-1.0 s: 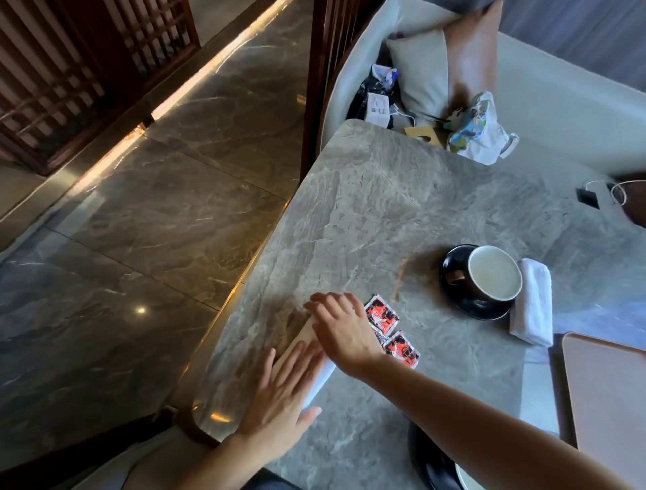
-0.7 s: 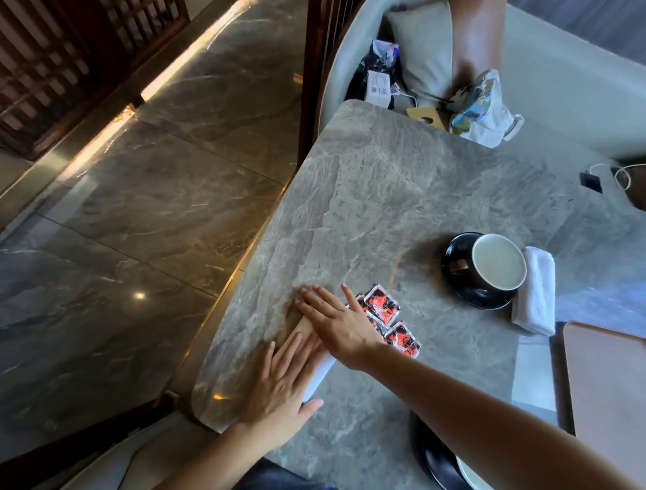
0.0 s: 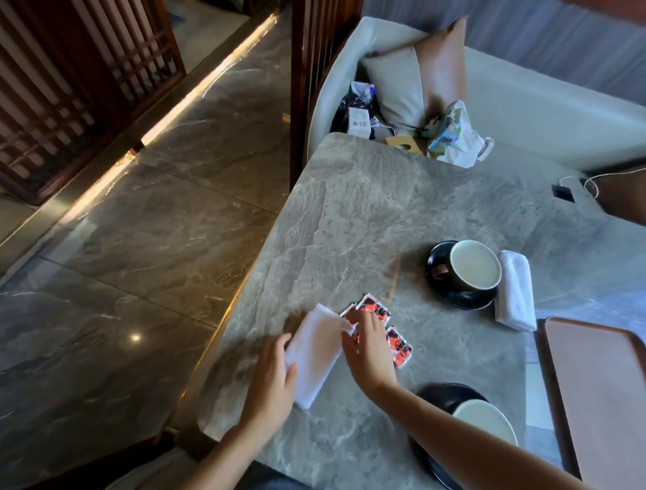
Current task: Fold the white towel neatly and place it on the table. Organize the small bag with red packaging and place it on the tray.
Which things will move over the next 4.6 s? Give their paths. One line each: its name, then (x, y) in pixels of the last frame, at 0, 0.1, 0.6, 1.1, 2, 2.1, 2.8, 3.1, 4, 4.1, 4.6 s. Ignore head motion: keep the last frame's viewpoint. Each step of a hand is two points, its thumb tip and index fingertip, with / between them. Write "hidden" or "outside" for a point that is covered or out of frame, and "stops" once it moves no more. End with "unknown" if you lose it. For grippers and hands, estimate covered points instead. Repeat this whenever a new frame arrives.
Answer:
folded white towel: (315, 355) (315, 356) (313, 376) (389, 369) (555, 472) (549, 469) (543, 444) stops
small red packet: hidden (365, 340) (365, 340) (365, 340) (365, 340) (365, 340) (365, 340) (364, 338) (338, 330) (334, 330) (321, 333)
small red packet: (399, 347) (399, 347) (399, 347) (399, 347) (399, 347) (399, 347) (399, 347) (394, 345) (340, 329) (336, 328) (323, 332)
left hand: (293, 361)/(289, 331) (290, 360)/(286, 336) (293, 388)/(289, 367) (368, 383)/(377, 385) outside outside (382, 428)/(391, 431) (364, 338)/(350, 327) (345, 333)/(348, 325) (338, 334)/(342, 326) (320, 335)/(324, 329)
right hand: (345, 333)/(345, 323) (352, 338)/(353, 339) (315, 363)/(326, 359) (394, 357)/(381, 332) (538, 425)/(537, 404) (533, 424)/(532, 405) (466, 363)/(459, 355) (394, 349)/(408, 332) (366, 300)/(376, 297) (369, 320)/(381, 303) (384, 312)/(396, 300)

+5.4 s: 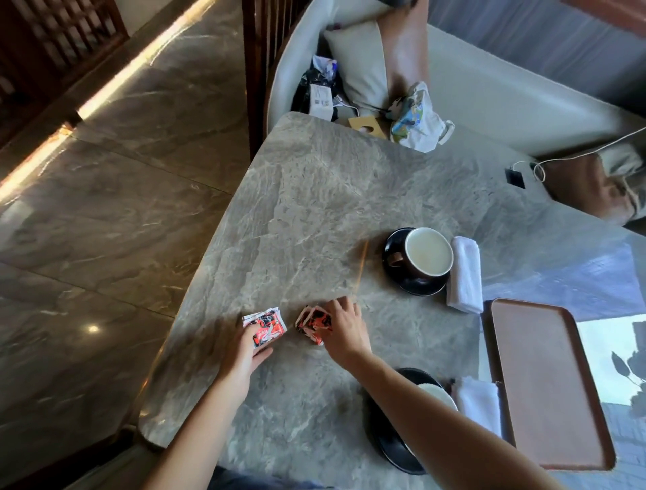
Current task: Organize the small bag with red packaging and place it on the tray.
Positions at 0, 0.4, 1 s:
small red packet: (265, 326) (269, 343) (436, 370)
small red packet: (268, 325) (271, 342) (438, 371)
small red packet: (318, 323) (318, 342) (436, 370)
small red packet: (312, 323) (319, 346) (459, 381)
left hand: (259, 326)/(264, 319) (262, 341)/(266, 333) (446, 344)/(444, 352)
right hand: (324, 328)/(327, 307) (332, 337)/(327, 327) (435, 384)/(430, 347)

